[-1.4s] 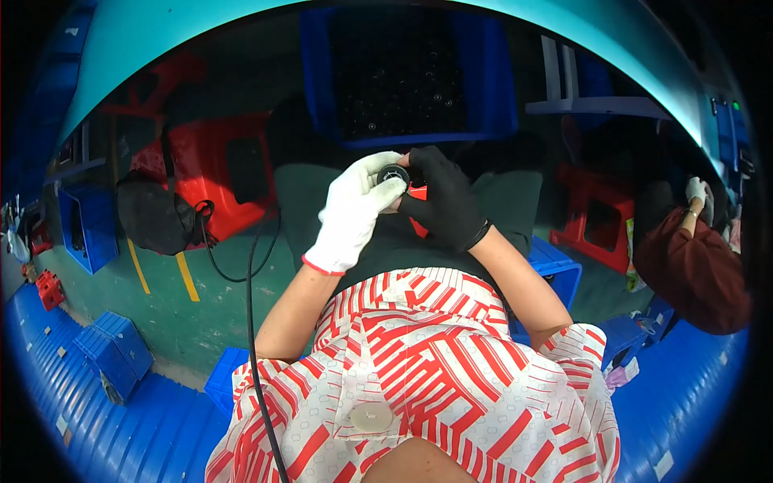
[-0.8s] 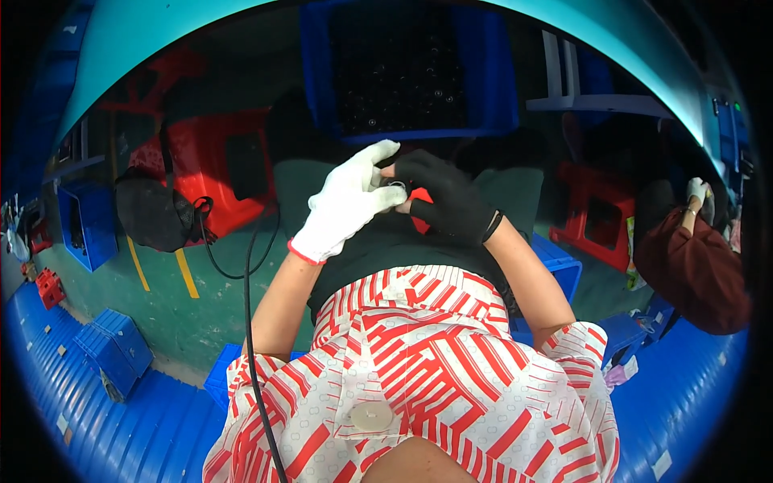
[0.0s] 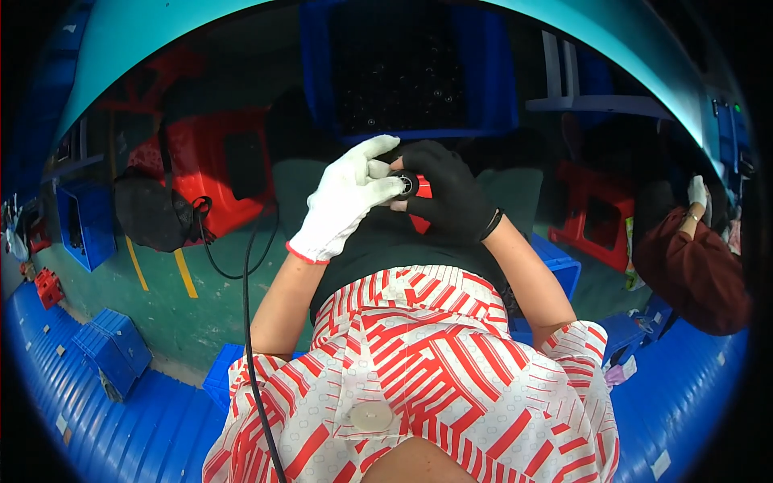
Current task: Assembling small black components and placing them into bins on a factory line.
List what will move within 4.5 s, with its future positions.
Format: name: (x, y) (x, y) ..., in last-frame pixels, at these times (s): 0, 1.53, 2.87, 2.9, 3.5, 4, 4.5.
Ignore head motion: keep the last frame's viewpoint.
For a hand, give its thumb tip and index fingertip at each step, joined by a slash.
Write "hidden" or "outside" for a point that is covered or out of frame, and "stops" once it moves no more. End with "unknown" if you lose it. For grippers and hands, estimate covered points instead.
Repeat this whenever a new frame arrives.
black toy wheel with chrome hub: (405, 185) (395, 171) hidden hidden hidden hidden hidden
left hand: (406, 185)/(397, 148) (378, 166)/(382, 138) (378, 165)/(368, 126) (380, 163)/(371, 126) (395, 145)/(389, 117) (423, 148)/(420, 120) (410, 155)/(407, 123)
right hand: (400, 203)/(394, 167) (401, 191)/(399, 144) (532, 38)/(539, 12) (564, 13)/outside unknown

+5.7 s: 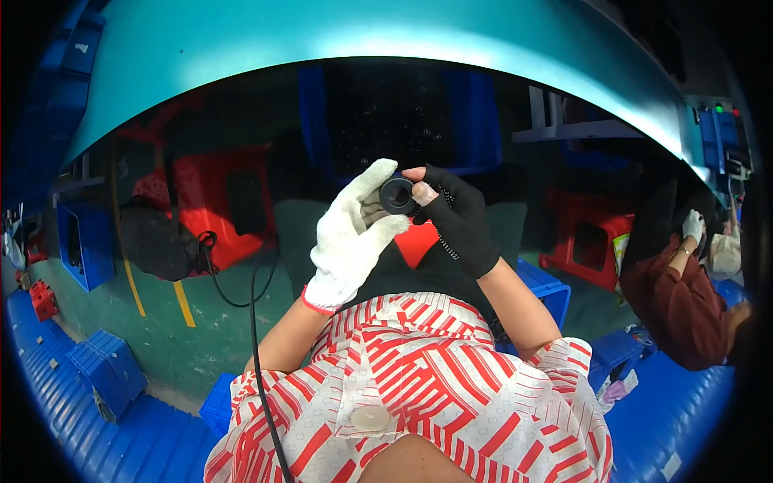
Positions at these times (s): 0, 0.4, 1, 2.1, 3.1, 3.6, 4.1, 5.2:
black rubber tire: (399, 196) (394, 190) (381, 198) (381, 198) (335, 157) (372, 176) (383, 191) (381, 211)
left hand: (407, 222)/(384, 165) (390, 212)/(380, 172) (381, 221)/(376, 167) (381, 223)/(375, 165) (325, 162)/(341, 145) (363, 185)/(374, 171) (387, 203)/(386, 185) (392, 218)/(383, 202)
right hand: (419, 188)/(406, 174) (409, 200)/(405, 180) (402, 216)/(399, 190) (394, 216)/(388, 204) outside (390, 198)/(384, 171) (400, 214)/(391, 195) (397, 227)/(391, 202)

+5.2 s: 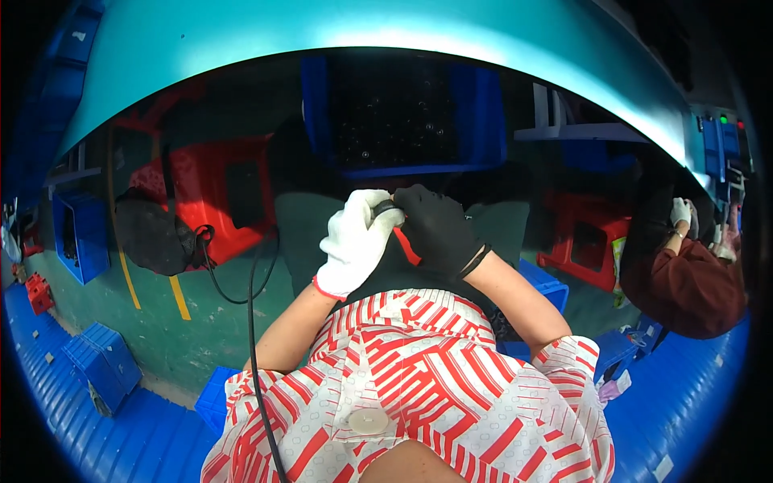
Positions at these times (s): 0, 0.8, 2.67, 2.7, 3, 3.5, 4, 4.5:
black rubber tire: (385, 208) (387, 201) (398, 203) (398, 204) (399, 219) (402, 213) stops
left hand: (396, 215)/(388, 199) (397, 203)/(395, 189) (402, 213)/(405, 187) (402, 212)/(403, 187) (399, 217)/(407, 195) (405, 219)/(403, 192) (409, 225)/(400, 188) (398, 215)/(396, 186)

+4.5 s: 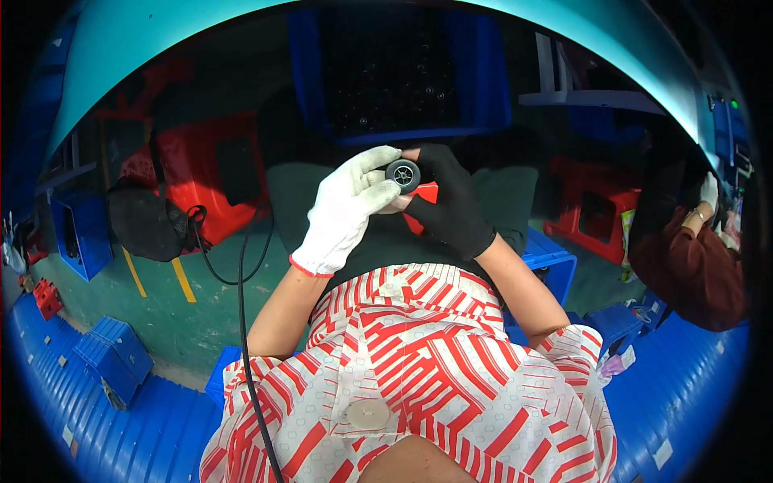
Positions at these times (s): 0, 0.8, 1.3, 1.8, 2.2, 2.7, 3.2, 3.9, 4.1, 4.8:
black rubber tire: hidden hidden hidden hidden hidden outside (410, 153) (380, 160) (380, 161) (362, 148)
left hand: (396, 184)/(392, 152) (390, 189)/(370, 140) (407, 198)/(387, 138) (359, 158)/(339, 123) (367, 148)/(352, 119) (391, 154)/(386, 126) (391, 153)/(405, 134) (394, 178)/(380, 133) (381, 180)/(392, 130) (367, 160)/(365, 120)
right hand: (403, 198)/(406, 155) (437, 151)/(394, 169) (424, 153)/(393, 170) (538, 4)/outside unknown

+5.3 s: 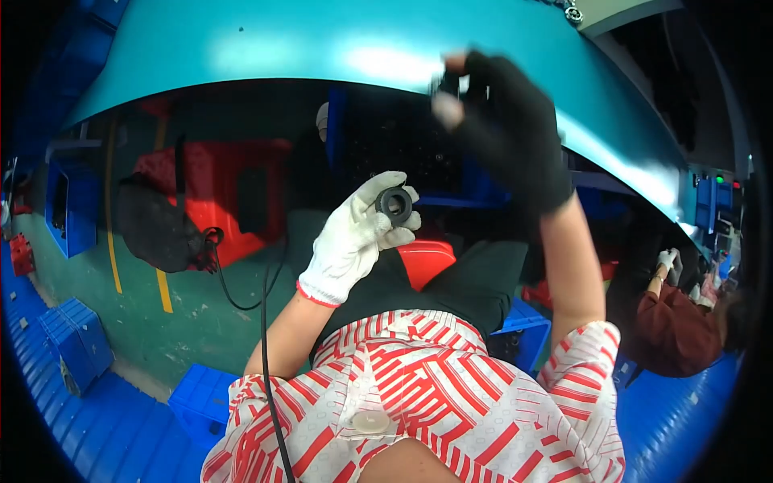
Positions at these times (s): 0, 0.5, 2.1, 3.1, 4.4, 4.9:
black rubber tire: (394, 205) (436, 222) (421, 226) (416, 230) (420, 246) (419, 238)
chrome wheel hub: (444, 87) (449, 231) (427, 229) (419, 232) (424, 248) (422, 240)
left hand: (390, 215)/(405, 176) (445, 245)/(447, 207) (421, 229)/(422, 215) (419, 235)/(417, 214) (424, 247)/(419, 212) (426, 242)/(420, 209)
right hand: (453, 107)/(456, 73) (446, 246)/(452, 223) (433, 238)/(431, 213) (421, 249)/(429, 218) (414, 261)/(425, 235) (418, 254)/(426, 221)

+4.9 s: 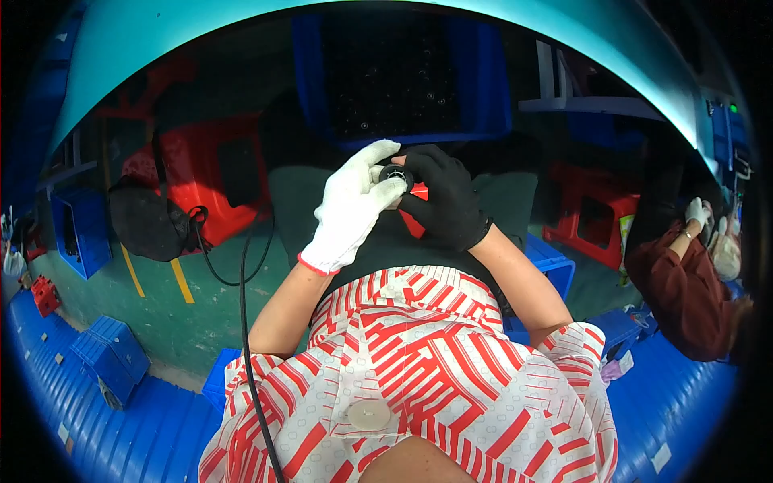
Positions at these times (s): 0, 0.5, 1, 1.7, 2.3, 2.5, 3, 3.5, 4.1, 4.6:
black rubber tire: (396, 179) (395, 181) (395, 185) (391, 176) (403, 170) (403, 177) (396, 173) (397, 174) (384, 139) hidden
chrome wheel hub: (396, 179) (395, 181) (395, 185) (392, 177) (403, 170) (404, 178) (396, 173) (397, 174) (383, 139) hidden
left hand: (403, 181)/(393, 147) (402, 184)/(394, 146) (399, 186)/(399, 152) (397, 176)/(389, 143) (392, 170)/(393, 147) (394, 175)/(392, 146) (394, 185)/(391, 143) (392, 186)/(382, 141) (356, 161)/(353, 132) (368, 146)/(362, 131)
right hand: (400, 197)/(400, 158) (394, 202)/(393, 161) (396, 207)/(390, 166) (393, 196)/(393, 155) (402, 188)/(405, 154) (409, 181)/(402, 158) (405, 199)/(406, 158) (404, 195)/(404, 160) (392, 162)/(401, 121) outside

